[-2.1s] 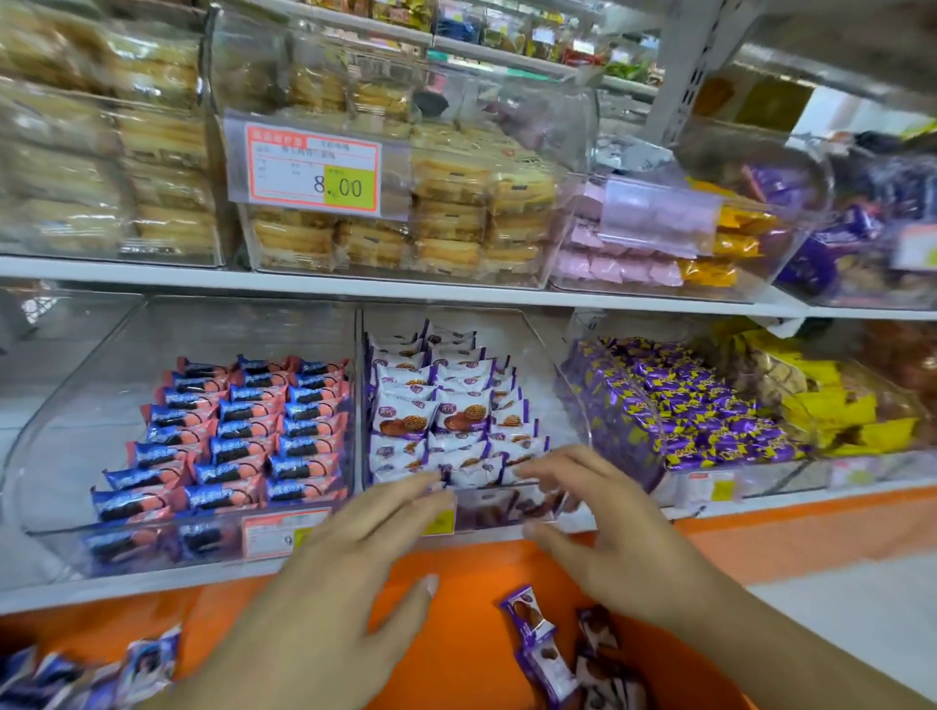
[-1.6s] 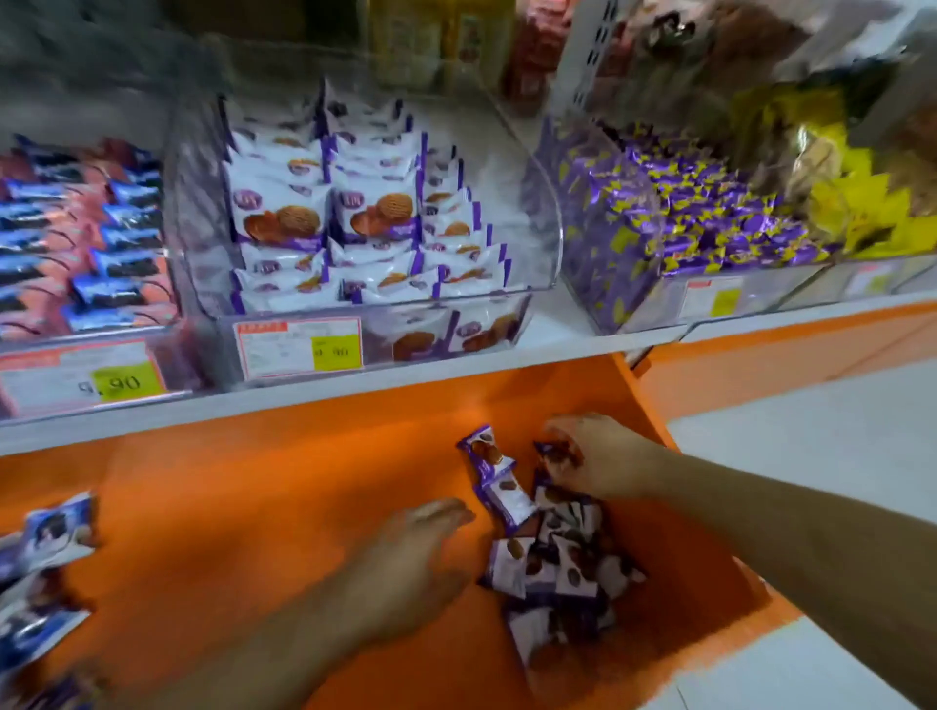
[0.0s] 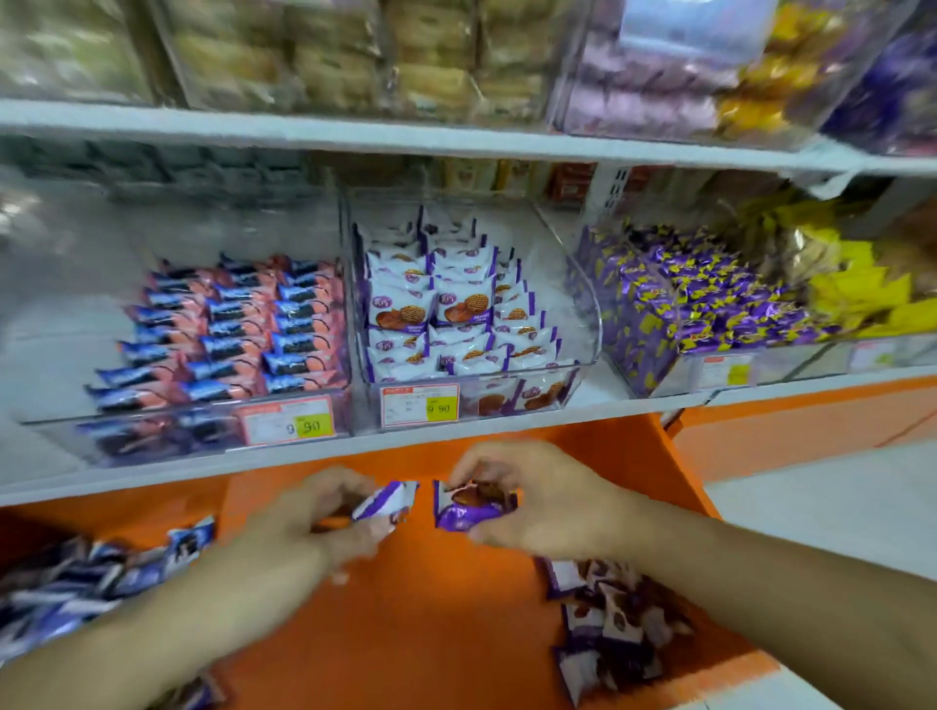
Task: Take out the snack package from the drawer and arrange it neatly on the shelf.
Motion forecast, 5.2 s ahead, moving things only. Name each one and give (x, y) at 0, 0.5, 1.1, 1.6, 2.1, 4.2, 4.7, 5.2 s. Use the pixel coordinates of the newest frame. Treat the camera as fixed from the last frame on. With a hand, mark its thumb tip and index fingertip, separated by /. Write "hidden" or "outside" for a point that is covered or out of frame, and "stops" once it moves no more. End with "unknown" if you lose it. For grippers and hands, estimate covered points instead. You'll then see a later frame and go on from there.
purple and white cookie packet: (474, 505) (345, 407) (345, 393) (418, 403) (404, 349) stops
purple and white cookie packet: hidden (283, 365) (384, 363) (449, 362) (410, 315) hidden (393, 304) hidden
purple and white cookie packet: hidden hidden hidden hidden (537, 469) (582, 512) (518, 528) (320, 504)
purple and white cookie packet: hidden hidden hidden (541, 552) (541, 552) (558, 583) (453, 585) (356, 431)
right hand: (471, 536)/(452, 491) (340, 459)/(353, 371) (341, 445)/(345, 354) (412, 436)/(424, 341) (404, 356)/(398, 292) (586, 532)/(570, 494) (524, 543)/(501, 504) (370, 526)/(356, 417)

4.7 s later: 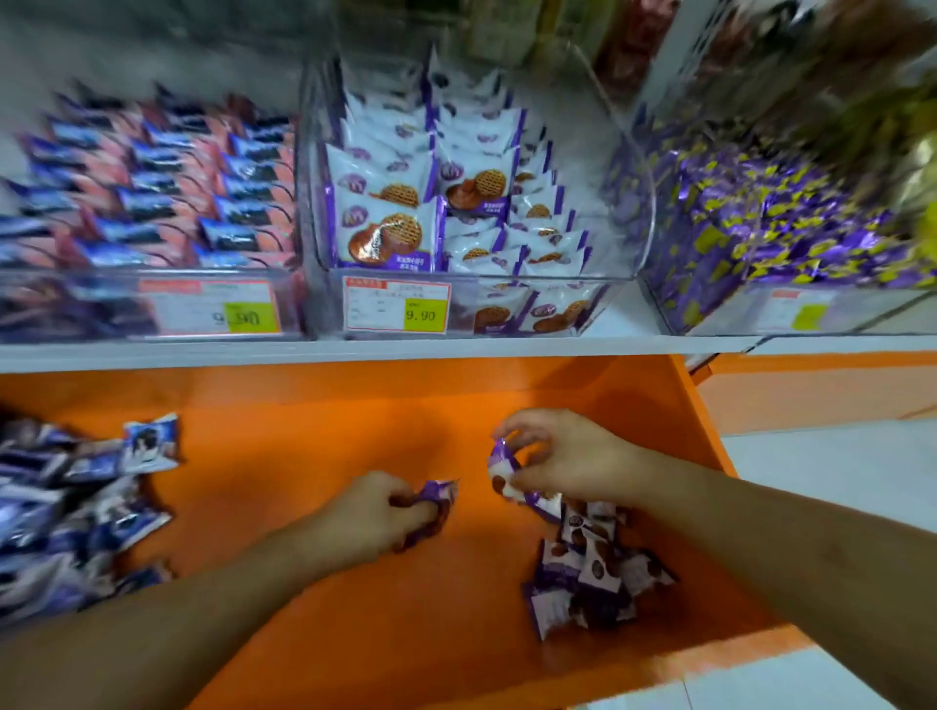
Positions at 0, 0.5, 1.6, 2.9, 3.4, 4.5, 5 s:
purple and white cookie packet: (507, 468) (57, 417) (300, 265) (474, 274) (584, 62) (561, 58) (561, 72)
purple and white cookie packet: (430, 509) (310, 332) (337, 290) (459, 270) (532, 106) (535, 48) (536, 64)
left hand: (435, 507)/(409, 534) (269, 341)/(260, 283) (196, 201)/(283, 221) (502, 371)/(493, 204) (593, 137)/(558, 71) (563, 86)/(555, 22) (563, 81)/(549, 36)
right hand: (511, 483)/(490, 437) (250, 478)/(216, 279) (376, 310)/(397, 205) (471, 360)/(482, 216) (628, 208)/(646, 123) (626, 246)/(616, 195) (626, 247)/(615, 196)

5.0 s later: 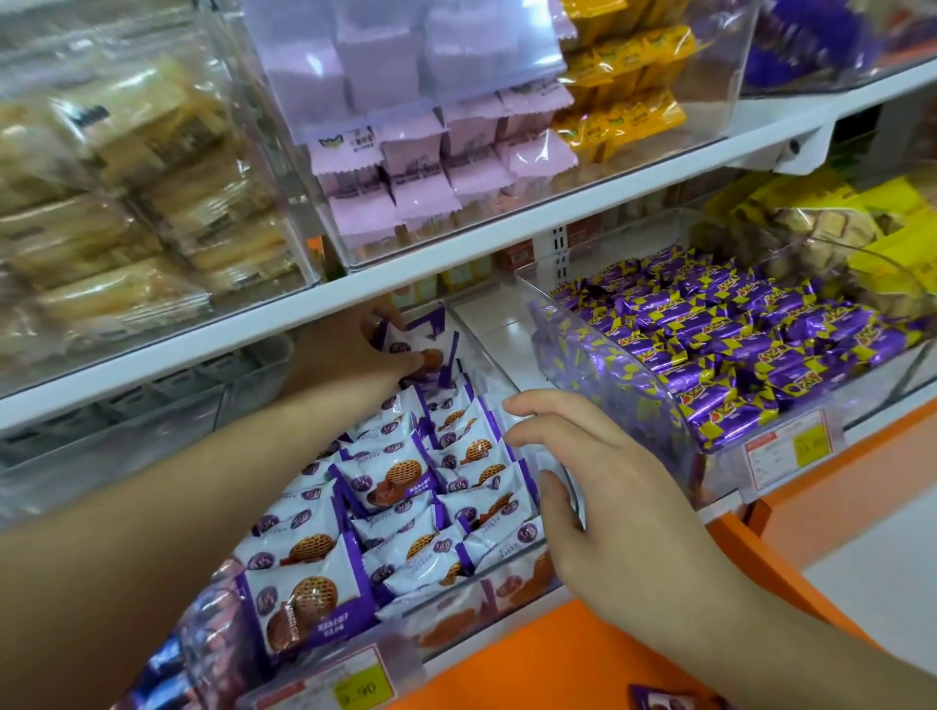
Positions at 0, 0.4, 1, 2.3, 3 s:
purple and white cookie packet: (420, 351) (446, 380) (446, 390) stops
purple and white cookie packet: (422, 322) (423, 335) (424, 329) (431, 348) (438, 353)
left hand: (432, 347)/(404, 323) (442, 360)/(428, 361) (413, 313)/(406, 311) (432, 326)/(432, 325) (443, 351)/(436, 341)

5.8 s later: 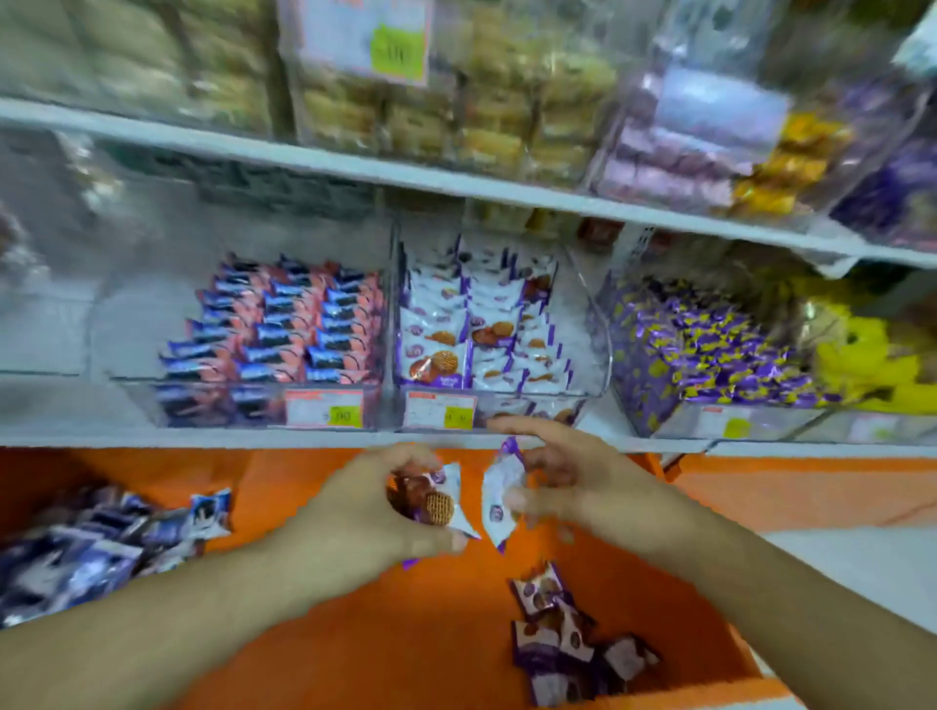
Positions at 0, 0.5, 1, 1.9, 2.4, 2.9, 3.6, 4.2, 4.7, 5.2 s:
purple and white cookie packet: hidden (316, 429) (338, 379) (411, 409) (413, 466) (566, 291) (552, 293) (542, 303) (547, 307) (550, 308)
purple and white cookie packet: (502, 493) (452, 392) (466, 383) (459, 421) (387, 427) (561, 266) (549, 264) (546, 274) stops
right hand: (504, 499)/(490, 434) (482, 376)/(494, 385) (464, 391)/(462, 347) (429, 438)/(450, 392) (422, 473)/(441, 403) (604, 356)/(608, 314) (610, 364)/(613, 322) (608, 365)/(615, 321) stops

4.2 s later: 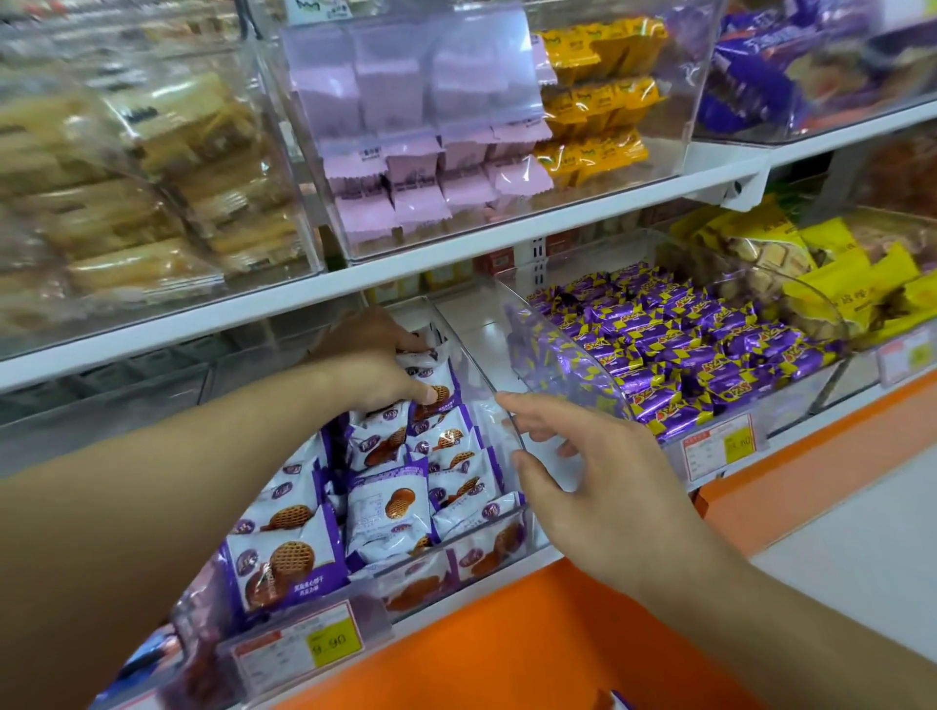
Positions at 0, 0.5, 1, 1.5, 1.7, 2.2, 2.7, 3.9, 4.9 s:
purple and white cookie packet: (422, 351) (427, 361) (416, 358) (417, 378) (417, 378) (417, 378) (417, 378) hidden hidden
purple and white cookie packet: (389, 507) (389, 507) (389, 507) (389, 507) (389, 507) (382, 465) stops
left hand: (440, 392)/(427, 341) (451, 399)/(439, 358) (450, 376)/(435, 352) (376, 420)/(380, 394) (390, 422)/(393, 402) (400, 485)/(411, 437) (382, 443)/(384, 420) (427, 382)/(425, 370) outside/(596, 701)
right hand: (522, 454)/(501, 391) (522, 453)/(503, 388) (522, 453)/(505, 387) (520, 454)/(502, 390) (521, 453)/(501, 393) (518, 456)/(502, 390) (522, 455)/(502, 393) (522, 454)/(502, 389) outside

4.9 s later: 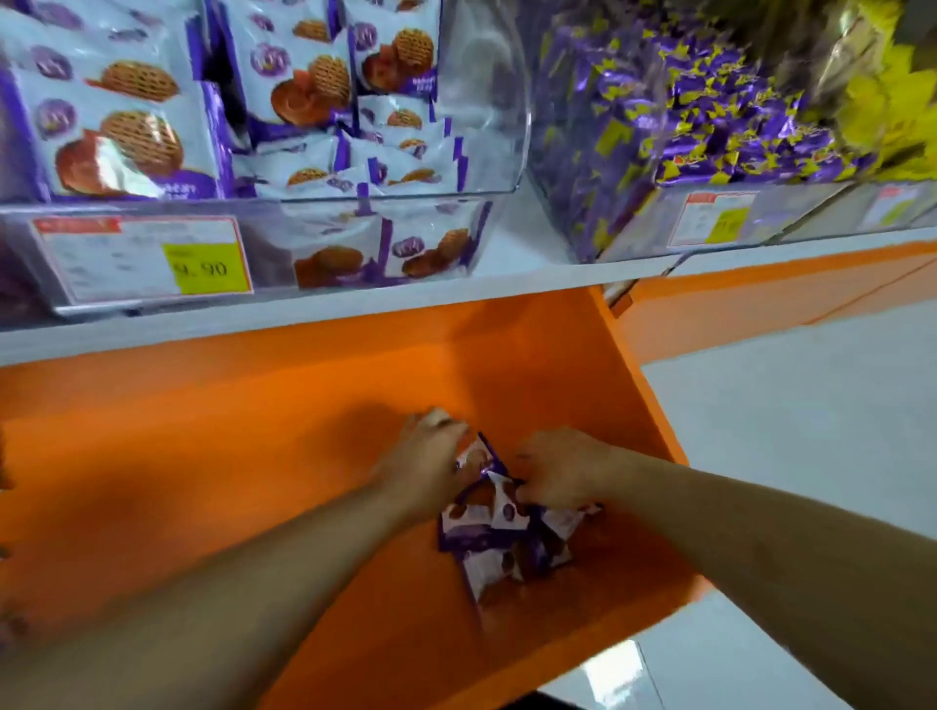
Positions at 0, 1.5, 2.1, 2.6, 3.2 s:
purple and white cookie packets: (474, 460) (274, 305) outside (412, 55) (397, 49)
left hand: (479, 463)/(467, 432) (72, 467)/(142, 191) outside (445, 37)/outside (425, 34)/outside
right hand: (516, 489)/(532, 484) (300, 303)/(375, 335) (518, 111)/outside (548, 108)/outside (542, 113)/outside

